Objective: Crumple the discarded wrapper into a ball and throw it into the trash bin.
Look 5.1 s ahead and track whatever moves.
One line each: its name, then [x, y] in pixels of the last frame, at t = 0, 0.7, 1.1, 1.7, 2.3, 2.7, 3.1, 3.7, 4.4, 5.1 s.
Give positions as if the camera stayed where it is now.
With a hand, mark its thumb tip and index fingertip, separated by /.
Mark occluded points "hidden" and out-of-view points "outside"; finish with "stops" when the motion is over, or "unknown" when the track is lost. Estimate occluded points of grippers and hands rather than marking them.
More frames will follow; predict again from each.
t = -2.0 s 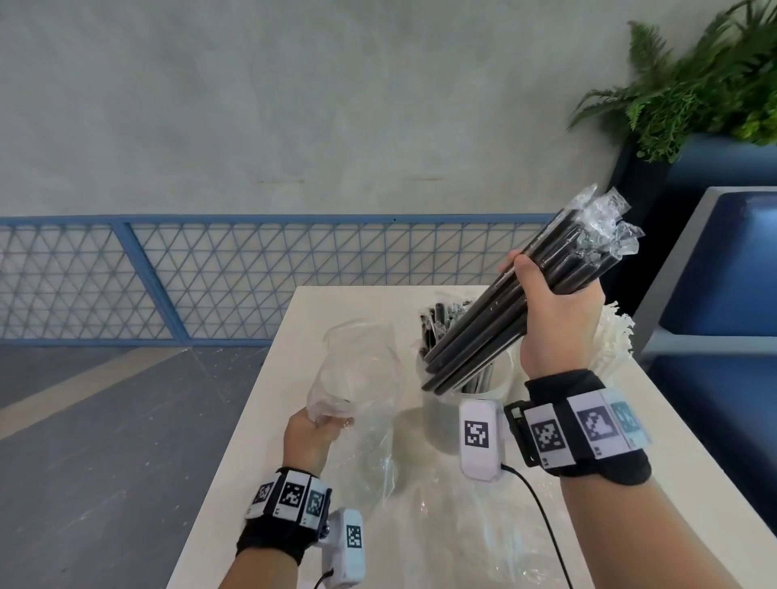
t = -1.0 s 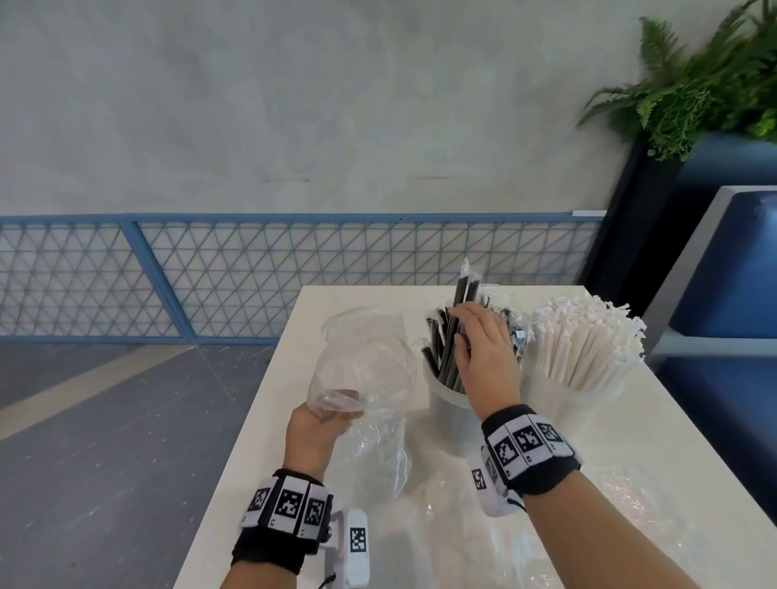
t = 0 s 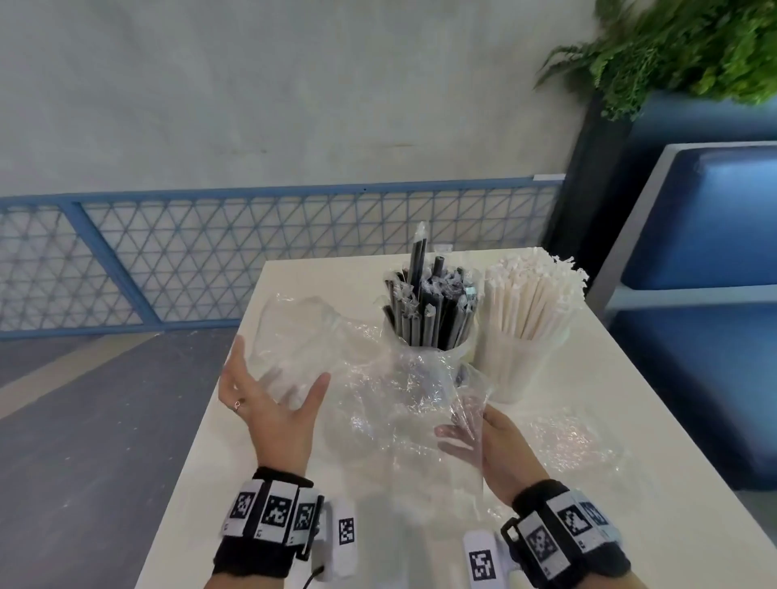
clear plastic bag: [376, 389] [499, 439] [511, 456] [505, 454] [510, 461] [509, 449] [429, 460] stops
left hand: [328, 374]/[255, 337] [422, 378]/[423, 410] [483, 418]/[477, 413] [524, 458]/[523, 400] [539, 519]/[506, 428] [534, 443]/[501, 406] [415, 348]/[354, 283] [432, 333]/[419, 283] [434, 274]/[402, 206] [427, 326]/[418, 269]
right hand: [456, 412]/[445, 416] [597, 417]/[590, 411] [629, 389]/[635, 358] [530, 493]/[545, 437] [557, 503]/[565, 424] [548, 470]/[568, 403] [447, 349]/[477, 293] [414, 317]/[429, 261] [432, 282]/[459, 231] [417, 330]/[432, 273]

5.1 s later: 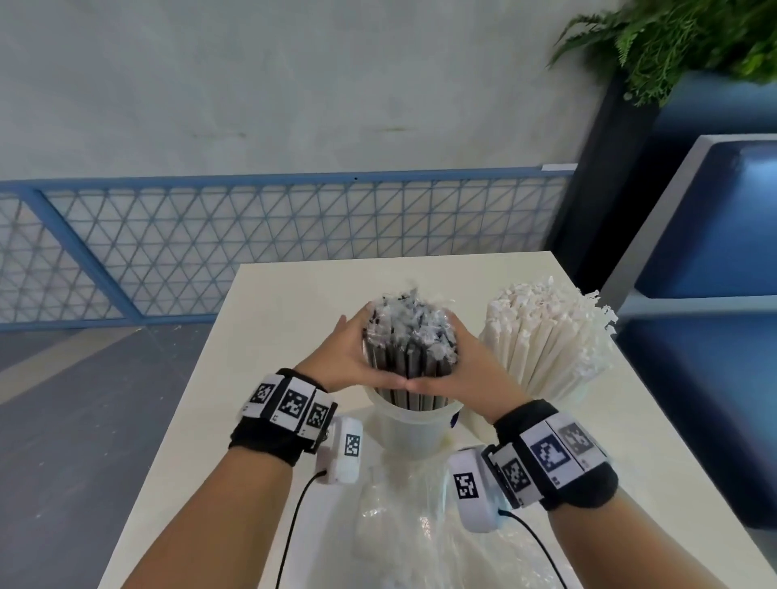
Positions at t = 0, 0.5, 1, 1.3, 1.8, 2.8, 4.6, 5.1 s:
clear plastic bag: [413, 522] [413, 522] [505, 521] [488, 517] [456, 554] [335, 519] outside hidden
left hand: [412, 387]/[404, 305] [413, 346]/[388, 264] [521, 449]/[521, 430] [466, 485]/[464, 448] [458, 492]/[455, 479] [260, 581]/[288, 577] outside/[452, 545] unknown
right hand: [400, 389]/[421, 309] [426, 332]/[462, 260] [500, 445]/[488, 422] [501, 503]/[480, 442] [484, 507]/[475, 511] [394, 481]/[364, 499] outside unknown

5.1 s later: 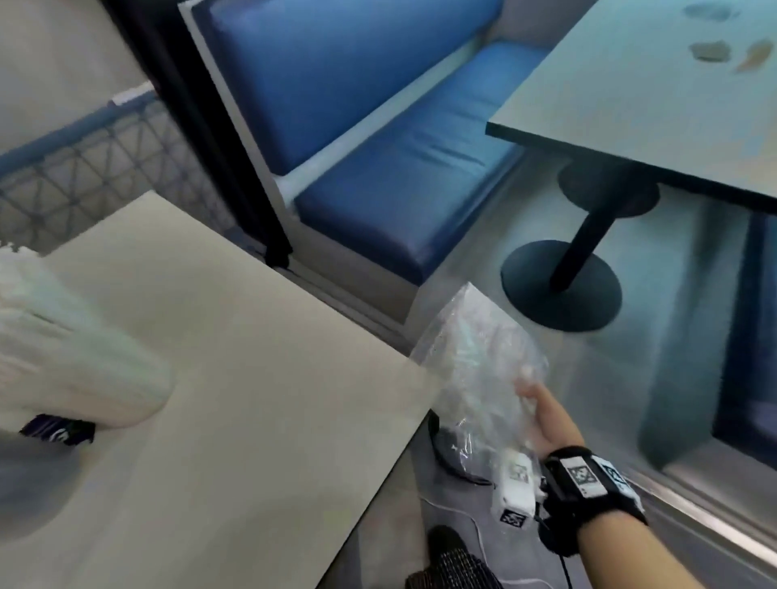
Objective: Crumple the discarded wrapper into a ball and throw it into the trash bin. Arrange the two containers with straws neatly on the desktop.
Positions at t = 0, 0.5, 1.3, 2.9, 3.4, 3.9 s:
plastic container of black straws: [30, 486] [30, 486] [30, 486] [30, 486] [30, 486] outside
plastic container of white straws: [67, 352] [67, 352] [67, 352] [67, 352] [67, 352] [19, 359]

